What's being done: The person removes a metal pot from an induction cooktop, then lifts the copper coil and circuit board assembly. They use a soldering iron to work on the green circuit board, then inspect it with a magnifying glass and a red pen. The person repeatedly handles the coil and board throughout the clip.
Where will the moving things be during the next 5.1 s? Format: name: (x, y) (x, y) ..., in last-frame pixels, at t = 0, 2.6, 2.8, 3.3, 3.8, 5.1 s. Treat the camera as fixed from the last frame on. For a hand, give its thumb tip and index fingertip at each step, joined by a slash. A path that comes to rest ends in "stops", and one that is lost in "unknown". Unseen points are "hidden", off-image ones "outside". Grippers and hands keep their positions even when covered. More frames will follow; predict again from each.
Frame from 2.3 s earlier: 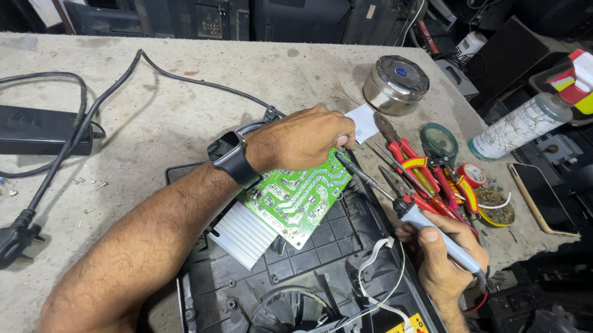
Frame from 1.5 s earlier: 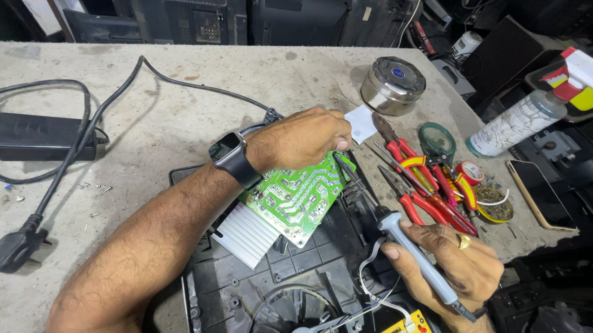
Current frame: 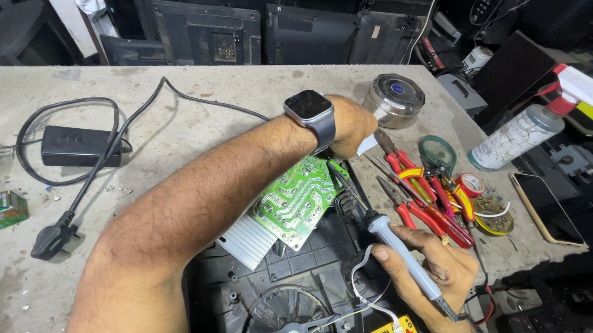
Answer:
grey-handled soldering iron: (386, 234) (560, 301) (544, 294) (542, 291) (546, 294) (546, 294)
green circuit board with heatsink: (293, 201) (293, 201) (293, 201) (292, 195) (300, 198) (307, 257)
copper induction coil: (256, 151) (256, 151) (256, 151) (255, 168) (267, 162) (297, 211)
black induction cooktop base: (292, 273) (296, 280) (300, 288) stops
left hand: (334, 150)/(343, 142) (257, 265)/(211, 228) (240, 271)/(195, 214) (261, 267)/(221, 185) (256, 252)/(222, 167) (258, 245)/(251, 231)
right hand: (378, 249)/(399, 229) (579, 288)/(568, 293) (564, 287)/(549, 288) (523, 287)/(513, 302) (402, 193)/(403, 169) (387, 268)/(372, 249)

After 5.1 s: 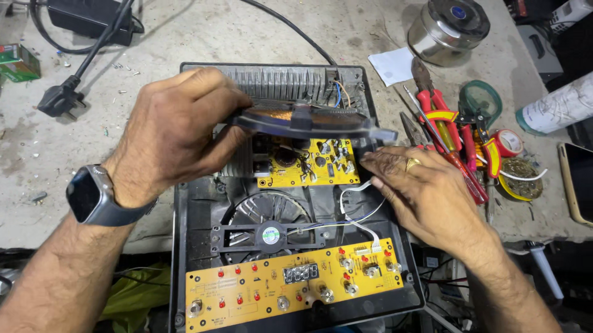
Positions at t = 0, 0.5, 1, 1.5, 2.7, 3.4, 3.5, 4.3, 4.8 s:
green circuit board with heatsink: (298, 161) (311, 163) (320, 160) (329, 149) (302, 162) (351, 161) (351, 161) (357, 151) (356, 152)
copper induction coil: (301, 120) (306, 122) (291, 119) (280, 109) (281, 117) (286, 155) (285, 153) (295, 147) (292, 145)
left hand: (244, 127)/(238, 108) (257, 120)/(254, 102) (253, 110)/(247, 92) (258, 97)/(246, 87) (236, 120)/(229, 88) (248, 181)/(259, 115) (243, 181)/(262, 111) (260, 166)/(270, 109) (252, 165)/(266, 106)
right hand: (382, 188)/(370, 166) (375, 211)/(387, 198) (390, 199)/(395, 181) (408, 197)/(405, 181) (364, 130)/(362, 113) (352, 128)/(352, 117) (354, 126)/(355, 116) (369, 115)/(367, 107) (366, 118)/(363, 110)

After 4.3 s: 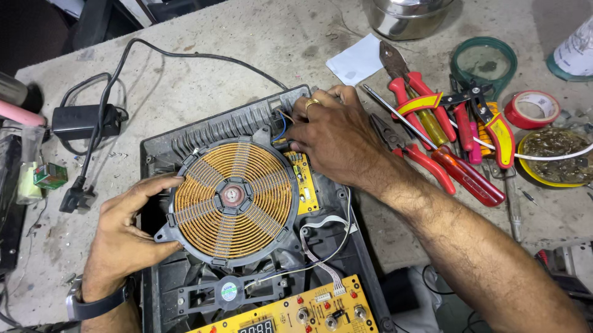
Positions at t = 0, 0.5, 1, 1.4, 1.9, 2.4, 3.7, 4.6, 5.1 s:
green circuit board with heatsink: (303, 183) (305, 185) (226, 154) (220, 154) (214, 150) (211, 147) stops
copper induction coil: (233, 199) (233, 197) (187, 104) (171, 107) (164, 107) (161, 102) (166, 101) stops
left hand: (190, 232)/(177, 180) (183, 233)/(180, 175) (129, 151)/(147, 168) (132, 145)/(146, 164) (123, 138)/(149, 156) (124, 132)/(149, 156) (121, 123)/(126, 121) unknown
right hand: (290, 150)/(289, 140) (289, 153)/(286, 144) (301, 149)/(289, 145) (292, 155)/(282, 151) (278, 160)/(272, 156) (273, 158)/(267, 154) (276, 153)/(271, 142) (489, 127)/(513, 122) (459, 99)/(495, 97)

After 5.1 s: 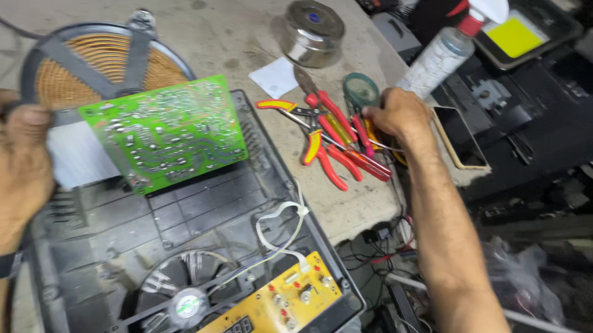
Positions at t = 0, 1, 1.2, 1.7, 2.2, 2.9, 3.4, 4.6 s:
green magnifying glass with orange handle: (363, 94) (402, 20) (293, 149) (275, 171) (284, 170) (288, 173) (291, 177) (293, 181)
left hand: (58, 104)/(31, 97) (40, 102)/(16, 98) (43, 99)/(17, 94) (47, 86)/(30, 91) (47, 88)/(41, 94) stops
right hand: (364, 108)/(382, 109) (364, 92)/(363, 82) (309, 180)/(295, 170) (299, 191)/(295, 187) (302, 191)/(299, 189) (307, 192)/(305, 190) (311, 199)/(309, 195) (316, 207)/(313, 199)

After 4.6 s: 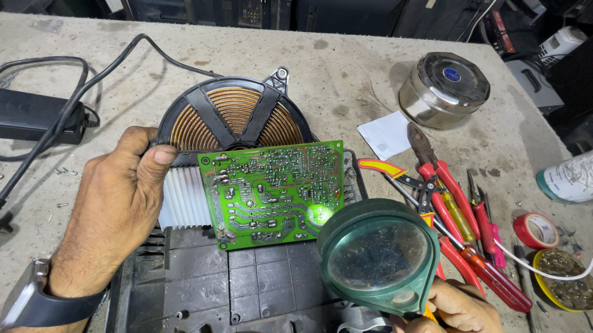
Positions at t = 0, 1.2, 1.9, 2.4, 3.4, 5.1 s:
green magnifying glass with orange handle: (380, 260) (382, 263) (383, 265) (383, 265) (385, 267) (559, 270)
right hand: (409, 318)/(407, 304) (411, 317)/(409, 302) (411, 311)/(409, 296) (409, 306)/(407, 292) (407, 302)/(404, 289) (536, 332)/(525, 306)

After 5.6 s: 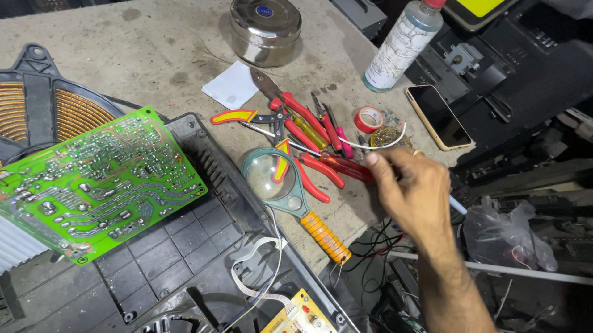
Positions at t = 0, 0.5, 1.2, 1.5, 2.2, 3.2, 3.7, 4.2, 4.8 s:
green circuit board with heatsink: hidden (98, 189) (75, 198) (75, 197) (94, 191) (84, 196) (87, 196) (81, 197) (86, 195)
copper induction coil: hidden (6, 132) outside outside (4, 140) outside outside outside outside
red pen-like tool: (330, 130) (326, 120) (332, 93) (308, 112) (267, 111) (259, 123) (259, 134) (262, 120) (276, 110)
right hand: (369, 157)/(376, 152) (327, 150)/(330, 130) (289, 113)/(305, 99) (230, 142)/(239, 128) (178, 140)/(184, 130) (174, 152)/(170, 144) (170, 164)/(169, 156) (174, 151)/(173, 143) (184, 144)/(186, 134)

